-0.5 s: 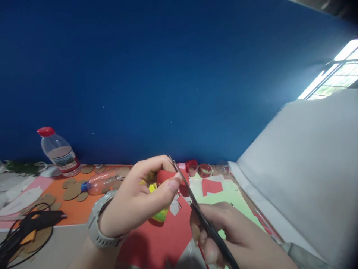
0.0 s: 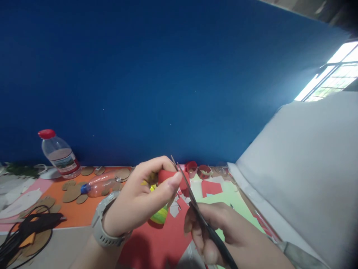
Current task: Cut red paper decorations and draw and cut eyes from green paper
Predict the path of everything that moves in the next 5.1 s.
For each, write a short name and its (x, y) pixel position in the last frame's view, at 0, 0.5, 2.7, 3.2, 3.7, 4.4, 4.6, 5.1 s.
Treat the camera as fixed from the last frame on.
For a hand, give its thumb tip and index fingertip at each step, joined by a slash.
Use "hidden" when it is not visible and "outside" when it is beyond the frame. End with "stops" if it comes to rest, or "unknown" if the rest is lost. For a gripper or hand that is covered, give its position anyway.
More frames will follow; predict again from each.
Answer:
black-handled scissors: (196, 210) (265, 183) (228, 219) (281, 202) (283, 203) (286, 193) (284, 192) (284, 201)
spiky red paper cutout: (172, 179) (190, 179) hidden (194, 178) (197, 179) (200, 184) (201, 184) (204, 183)
left hand: (181, 174)/(171, 189) (184, 175)/(188, 190) (196, 178)/(202, 202) (198, 182)/(193, 213) (202, 186)/(193, 216) (204, 190)/(196, 218) (205, 190)/(198, 214) (208, 191)/(207, 208)
right hand: (192, 251)/(195, 248) (218, 202)/(200, 187) (216, 182)/(215, 174) (218, 182)/(215, 174) (215, 186)/(217, 198) (217, 185)/(219, 201) (216, 186)/(216, 198) (218, 183)/(222, 196)

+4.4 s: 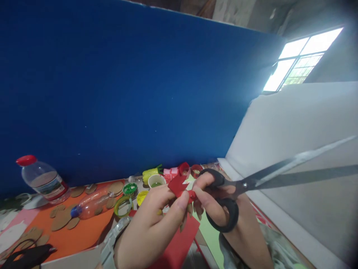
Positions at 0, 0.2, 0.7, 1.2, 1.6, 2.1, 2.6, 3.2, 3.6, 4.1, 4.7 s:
black-handled scissors: (246, 185) (245, 184) (246, 192) (259, 189) (256, 193) (252, 194) (202, 182) (181, 187) (179, 191) (178, 194) (176, 192)
spiky red paper cutout: (181, 188) (181, 188) (184, 187) (179, 185) (173, 180) (174, 181) (164, 174) (159, 173) (157, 174) (152, 173) (151, 172)
left hand: (184, 194)/(180, 221) (184, 194)/(181, 218) (188, 194)/(189, 210) (183, 193)/(186, 206) (179, 190)/(182, 202) (180, 189)/(185, 201) (169, 185)/(173, 192) (161, 186)/(169, 198) (159, 188)/(168, 200) (155, 184)/(166, 183) (154, 184)/(161, 177)
right hand: (194, 186)/(198, 202) (193, 187)/(195, 199) (195, 185)/(200, 196) (202, 185)/(203, 191) (197, 189)/(194, 186) (196, 189)/(194, 187) (187, 196)/(193, 184) (179, 205)/(191, 204) (175, 216)/(188, 210) (173, 221)/(182, 213) (167, 216)/(182, 214)

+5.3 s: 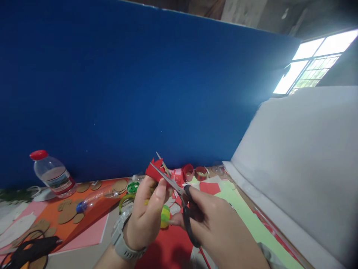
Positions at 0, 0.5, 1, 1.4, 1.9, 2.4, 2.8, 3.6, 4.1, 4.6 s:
black-handled scissors: (181, 192) (182, 189) (239, 173) (243, 184) (224, 180) (199, 221) (197, 219) (195, 216) (194, 216) (199, 222)
spiky red paper cutout: (156, 171) (156, 170) (171, 180) (185, 185) (178, 177) (184, 183) (180, 182) (184, 180) (184, 182) (185, 187)
left hand: (160, 183)/(166, 180) (161, 179)/(167, 184) (172, 186)/(176, 200) (183, 193)/(187, 204) (174, 182)/(176, 202) (176, 190)/(169, 215) (170, 188)/(162, 212) (178, 187)/(167, 211) (176, 190)/(167, 215) (181, 192)/(168, 222)
right hand: (179, 214)/(188, 217) (180, 210)/(189, 213) (210, 178)/(197, 182) (196, 189)/(196, 200) (233, 209)/(194, 203) (192, 258)/(191, 266) (192, 268)/(195, 266) (194, 261)/(188, 246) outside/(187, 261) (193, 258)/(194, 258)

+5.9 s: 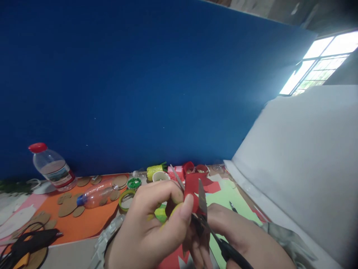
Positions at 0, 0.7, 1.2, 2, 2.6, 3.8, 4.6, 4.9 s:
black-handled scissors: (206, 224) (205, 224) (209, 230) (214, 209) (257, 183) (246, 183) (249, 188) (254, 190)
spiky red paper cutout: (195, 188) (195, 187) (199, 193) (196, 189) (201, 182) (192, 180) (193, 182) (194, 184)
left hand: (191, 194)/(174, 228) (190, 193)/(174, 225) (195, 198)/(175, 228) (185, 193)/(177, 224) (196, 188)/(187, 212) (190, 179)/(187, 189) (195, 180)/(187, 195) (193, 183)/(186, 198)
right hand: outside/(211, 268) outside/(215, 265) outside/(199, 266) outside/(190, 243) (204, 186)/(205, 197) (201, 192)/(200, 192) (201, 194)/(203, 202) (203, 195)/(207, 205)

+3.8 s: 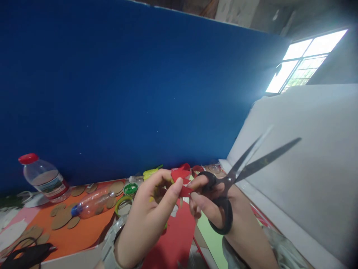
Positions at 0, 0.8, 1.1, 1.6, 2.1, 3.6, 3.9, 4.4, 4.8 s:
black-handled scissors: (230, 180) (233, 186) (238, 188) (247, 195) (241, 197) (259, 197) (252, 197) (217, 189) (247, 171)
spiky red paper cutout: (181, 181) (182, 183) (183, 185) (184, 189) (184, 195) (196, 209) (195, 214) (179, 183) (168, 178)
left hand: (178, 180)/(176, 191) (182, 180)/(176, 196) (181, 183)/(175, 199) (183, 190)/(177, 204) (184, 197)/(183, 195) (195, 214)/(192, 239) (193, 210)/(187, 229) (178, 190)/(175, 200) (165, 181)/(162, 198)
right hand: (189, 192)/(189, 192) (189, 194)/(192, 201) (191, 195)/(195, 204) (197, 198)/(197, 206) (197, 201)/(198, 210) (203, 198)/(210, 213) (203, 200)/(211, 213) (221, 227)/(180, 212) (226, 175)/(200, 184)

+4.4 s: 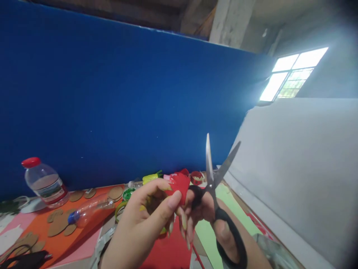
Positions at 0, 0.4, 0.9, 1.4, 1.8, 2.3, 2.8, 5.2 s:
black-handled scissors: (211, 188) (237, 172) (215, 212) (207, 219) (209, 224) stops
spiky red paper cutout: (179, 186) (169, 181) (156, 251) (154, 260) (166, 267) outside (162, 265) (159, 252)
left hand: (179, 192)/(175, 202) (167, 183)/(164, 200) (157, 246)/(159, 259) (153, 252)/(153, 259) (160, 261)/(159, 258) outside/(163, 265) (156, 259)/(156, 268) (149, 247)/(151, 243)
right hand: (216, 220)/(180, 213) (221, 178)/(198, 187) (219, 223)/(222, 223) (220, 230)/(217, 224) (181, 253)/(180, 244) outside (167, 255)/(172, 267) (172, 248)/(170, 249)

